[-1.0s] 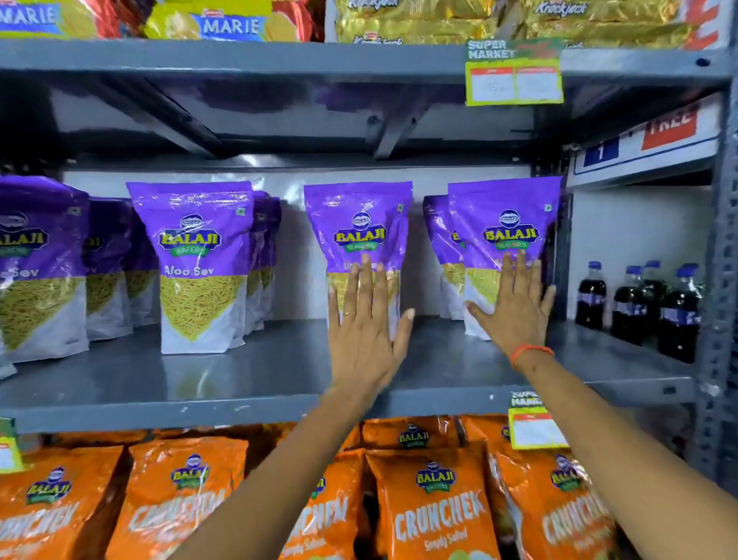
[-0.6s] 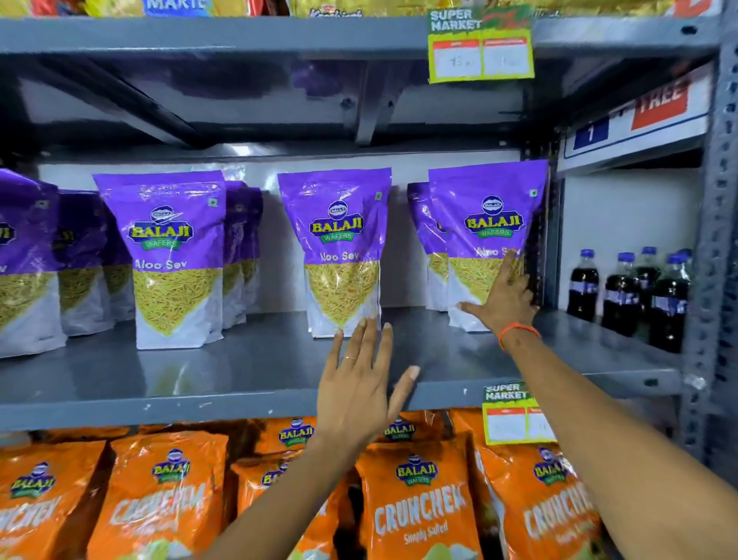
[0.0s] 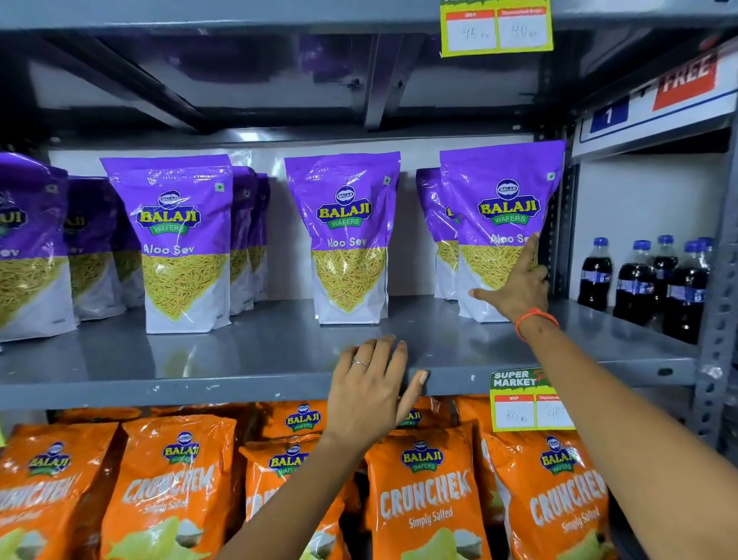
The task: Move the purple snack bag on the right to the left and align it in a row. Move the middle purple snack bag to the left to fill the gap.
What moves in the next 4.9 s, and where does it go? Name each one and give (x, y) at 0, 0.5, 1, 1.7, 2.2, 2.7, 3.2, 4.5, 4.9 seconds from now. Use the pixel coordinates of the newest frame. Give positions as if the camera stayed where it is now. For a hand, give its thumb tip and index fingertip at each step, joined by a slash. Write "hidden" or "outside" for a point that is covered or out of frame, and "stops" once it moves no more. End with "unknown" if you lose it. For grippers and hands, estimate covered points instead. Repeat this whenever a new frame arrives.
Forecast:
purple Balaji Aloo Sev bag: (500, 232) (519, 231) (557, 231) (566, 232) stops
left hand: (418, 368)/(394, 346) (419, 381)/(399, 345) (418, 381)/(398, 348) (416, 381)/(397, 348) (319, 366)/(295, 336) (230, 363)/(210, 328) (228, 363)/(214, 332) (227, 366)/(213, 346) (227, 367)/(212, 351)
right hand: (471, 293)/(538, 235) (487, 300)/(565, 237) (517, 311)/(611, 240) (522, 300)/(636, 248) (350, 293)/(392, 247) (303, 292)/(372, 245) (310, 295)/(382, 250) (305, 325)/(400, 266) (303, 325)/(399, 267)

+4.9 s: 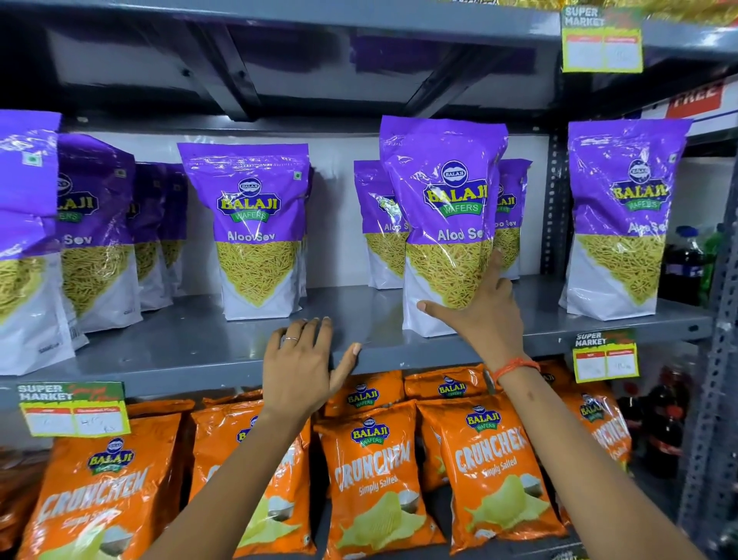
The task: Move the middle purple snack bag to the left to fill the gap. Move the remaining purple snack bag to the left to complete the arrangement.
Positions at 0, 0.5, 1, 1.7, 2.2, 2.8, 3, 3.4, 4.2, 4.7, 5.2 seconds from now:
purple Balaji Aloo Sev bag: (251, 232) (251, 232) (251, 232) (250, 233) (246, 233) (233, 236) (231, 235) (223, 236) (232, 234) (238, 234) (242, 234)
left hand: (350, 343)/(319, 331) (347, 344)/(316, 333) (220, 350)/(193, 329) (184, 359)/(168, 331) (181, 359)/(167, 340) (178, 359)/(164, 351) (178, 361)/(165, 351) (177, 361)/(166, 353) (177, 360)/(165, 354) (175, 360)/(163, 355) (177, 360)/(166, 361)
right hand: (418, 302)/(498, 249) (403, 286)/(456, 243) (243, 279)/(293, 242) (209, 284)/(287, 240) (195, 297)/(289, 245) (173, 314)/(288, 246) (168, 315)/(283, 247) (183, 296)/(281, 247) (188, 313)/(272, 256) (195, 313)/(274, 257) (200, 313)/(279, 261)

